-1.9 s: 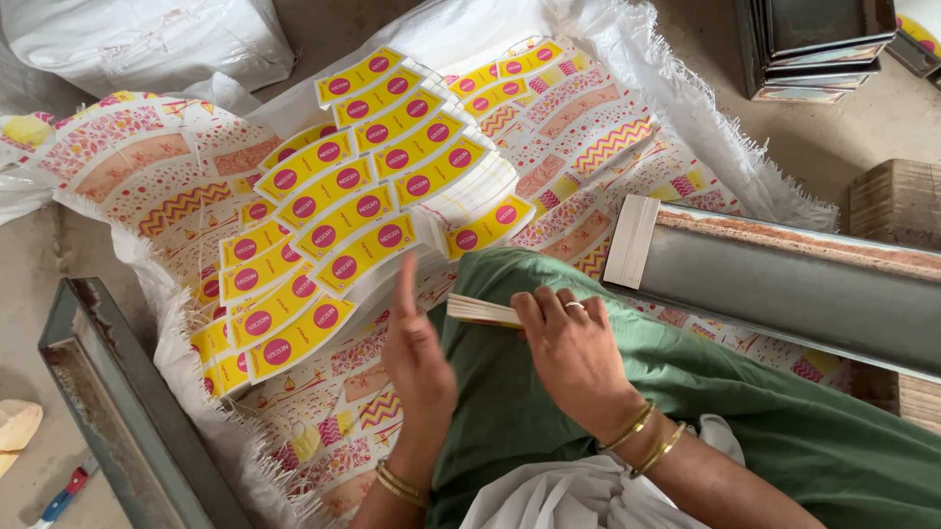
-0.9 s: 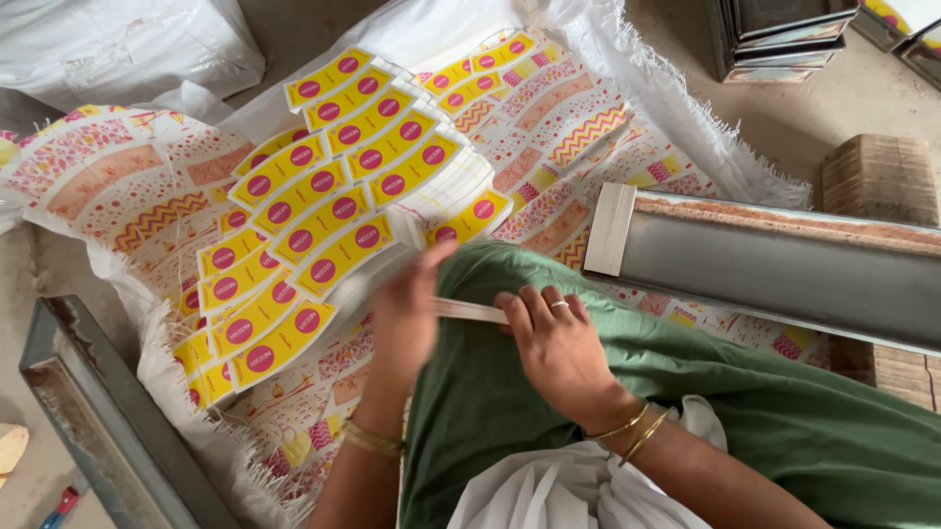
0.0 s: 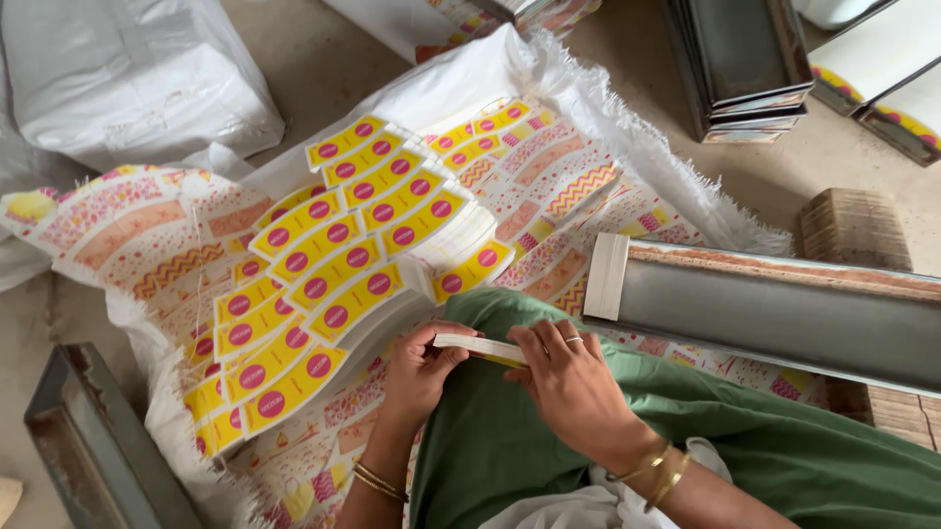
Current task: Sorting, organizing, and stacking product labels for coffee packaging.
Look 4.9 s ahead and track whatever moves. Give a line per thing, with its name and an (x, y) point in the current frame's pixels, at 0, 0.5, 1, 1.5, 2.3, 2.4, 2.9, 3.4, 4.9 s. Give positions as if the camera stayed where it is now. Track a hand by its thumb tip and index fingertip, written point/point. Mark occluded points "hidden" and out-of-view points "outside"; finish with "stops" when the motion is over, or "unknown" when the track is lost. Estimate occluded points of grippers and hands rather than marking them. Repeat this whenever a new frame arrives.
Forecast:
stack of yellow coffee labels: (493, 350) (671, 267) (631, 260) (632, 265) (635, 257) (634, 257) (633, 262) hidden hidden
left hand: (470, 347)/(473, 336) (631, 224)/(624, 167) (614, 253)/(610, 229) (625, 305)/(638, 246) (623, 288)/(645, 249) (632, 299)/(648, 242) (635, 260)/(628, 211) (667, 258)/(658, 224) (372, 135)/(355, 122)
right hand: (516, 369)/(516, 335) (668, 261)/(678, 259) (633, 251)/(632, 258) (635, 257)/(636, 240) (641, 272)/(639, 236) (635, 272)/(637, 238) (633, 275)/(639, 238) (649, 292)/(646, 243) (384, 200)/(386, 165)

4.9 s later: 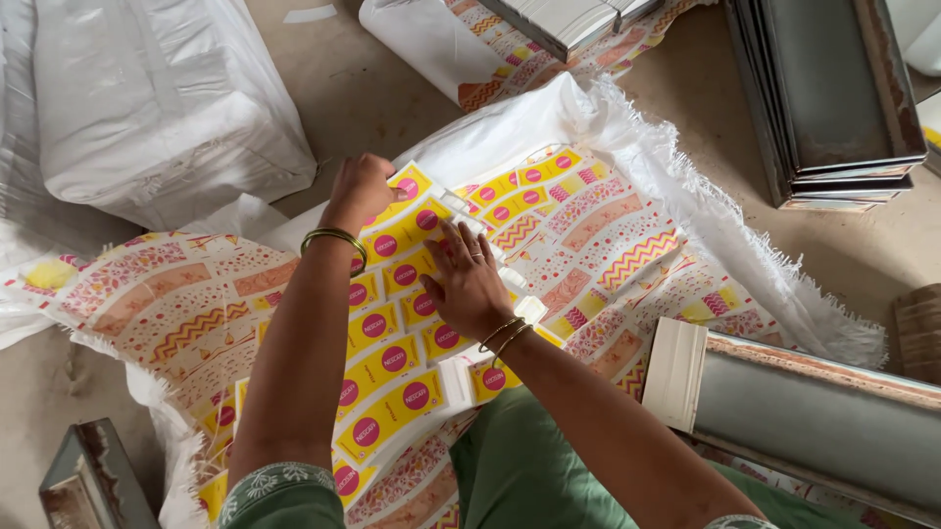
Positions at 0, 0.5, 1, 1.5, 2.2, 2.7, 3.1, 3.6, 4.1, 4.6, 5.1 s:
left hand: (411, 198)/(392, 181) (418, 195)/(405, 186) (406, 215)/(398, 207) (408, 227)/(388, 188) (416, 228)/(417, 219) (404, 215)/(400, 202) (422, 208)/(410, 191) (449, 211)/(427, 198) (494, 306)/(484, 274) (479, 314)/(471, 287) (381, 308)/(350, 283)
right hand: (423, 282)/(427, 242) (422, 293)/(429, 231) (429, 280)/(432, 245) (437, 280)/(431, 251) (440, 280)/(434, 252) (437, 281)/(433, 248) (501, 241)/(496, 228) (524, 304)/(521, 284) (591, 290)/(570, 265) (520, 233)/(486, 263) (425, 217)/(460, 237)

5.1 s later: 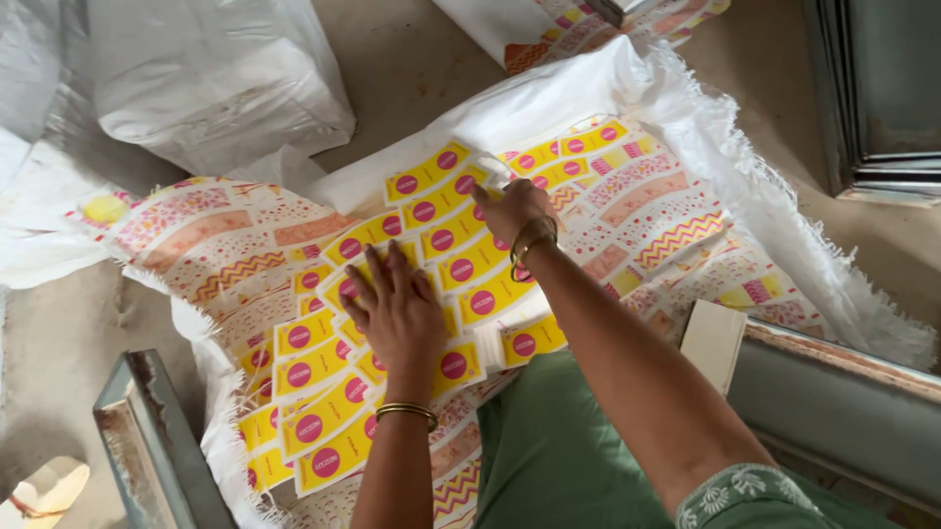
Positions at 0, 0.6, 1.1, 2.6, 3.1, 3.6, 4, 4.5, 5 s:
bunch of yellow coffee labels: (453, 220) (459, 223) (463, 219) outside outside outside outside outside outside
left hand: (419, 273)/(391, 245) (417, 272)/(392, 241) (417, 270)/(390, 239) (617, 514)/(591, 495) outside outside/(564, 519) outside/(560, 515) outside/(597, 526) outside
right hand: (468, 185)/(501, 209) (480, 194)/(508, 187) (483, 191)/(509, 185) (670, 488)/(676, 483) outside (627, 506)/(617, 486) outside outside outside/(724, 518)

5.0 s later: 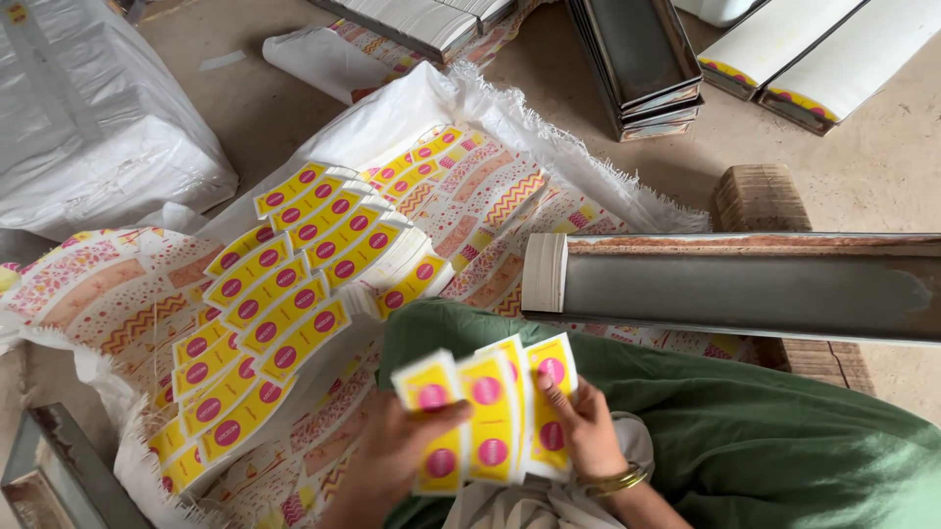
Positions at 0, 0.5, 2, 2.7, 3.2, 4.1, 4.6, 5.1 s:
bunch of yellow coffee labels: (490, 416) (513, 413) (506, 398) (533, 407) (541, 397) (517, 401) (537, 391) (551, 400)
left hand: (457, 411)/(458, 398) (501, 410)/(497, 397) (493, 382)/(488, 379) (527, 403)/(524, 390) (538, 390)/(537, 376) (498, 392)/(497, 360) (542, 371)/(536, 361) (543, 377)/(528, 361)
right hand: (545, 383)/(535, 388) (556, 380)/(539, 385) (545, 376)/(539, 378) (574, 378)/(560, 371) (598, 372)/(575, 368) (626, 364)/(607, 367) (571, 375)/(552, 363) (558, 382)/(548, 375)

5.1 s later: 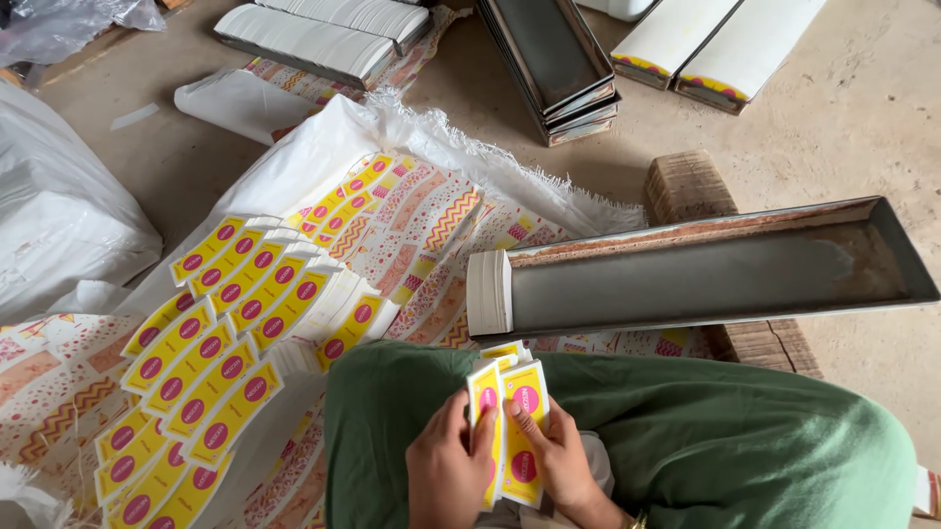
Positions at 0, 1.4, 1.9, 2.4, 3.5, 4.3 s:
bunch of yellow coffee labels: (509, 431) (509, 437) (504, 427) (375, 441) (389, 440) (399, 440)
left hand: (495, 410)/(478, 395) (484, 423)/(472, 424) (500, 402)/(482, 400) (343, 463)/(311, 412) (366, 417)/(350, 384) (353, 424)/(347, 401)
right hand: (515, 409)/(506, 402) (505, 412)/(496, 414) (535, 391)/(501, 393) (407, 449)/(386, 408) (398, 452)/(384, 420) (418, 457)/(398, 418)

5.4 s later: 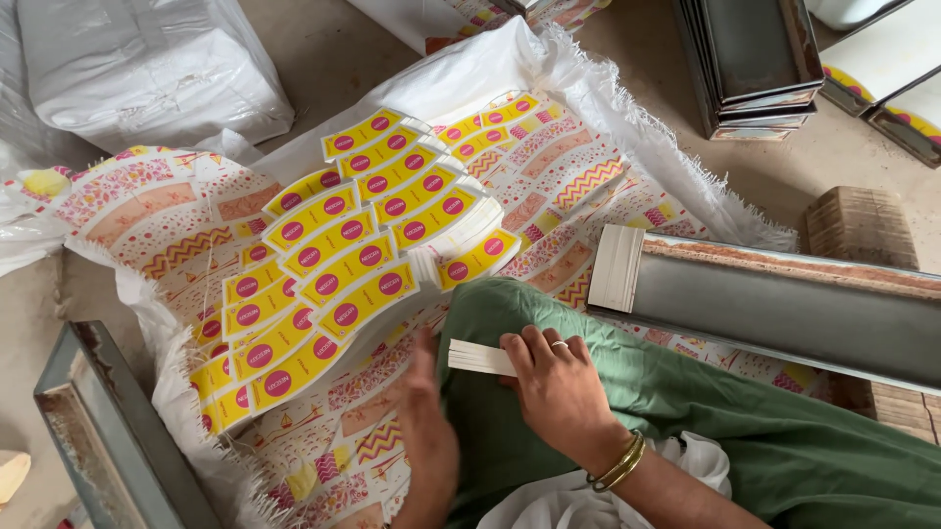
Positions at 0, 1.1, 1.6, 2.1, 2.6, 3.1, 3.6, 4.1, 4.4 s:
bunch of yellow coffee labels: (497, 360) (504, 361) (636, 265) (647, 262) (633, 263) (632, 264) (628, 263) (626, 272) hidden
left hand: (425, 382)/(431, 335) (497, 347)/(492, 311) (612, 231)/(646, 199) (628, 225)/(629, 198) (622, 296)/(641, 236) (622, 307)/(657, 247) (627, 301)/(644, 230) (579, 243)/(573, 197) (361, 166)/(349, 163)
right hand: (511, 377)/(510, 342) (502, 378)/(528, 348) (639, 278)/(653, 255) (643, 257)/(665, 266) (659, 238)/(659, 240) (655, 240)/(651, 238) (645, 267)/(642, 229) (636, 263)/(655, 237) (604, 242)/(607, 223)

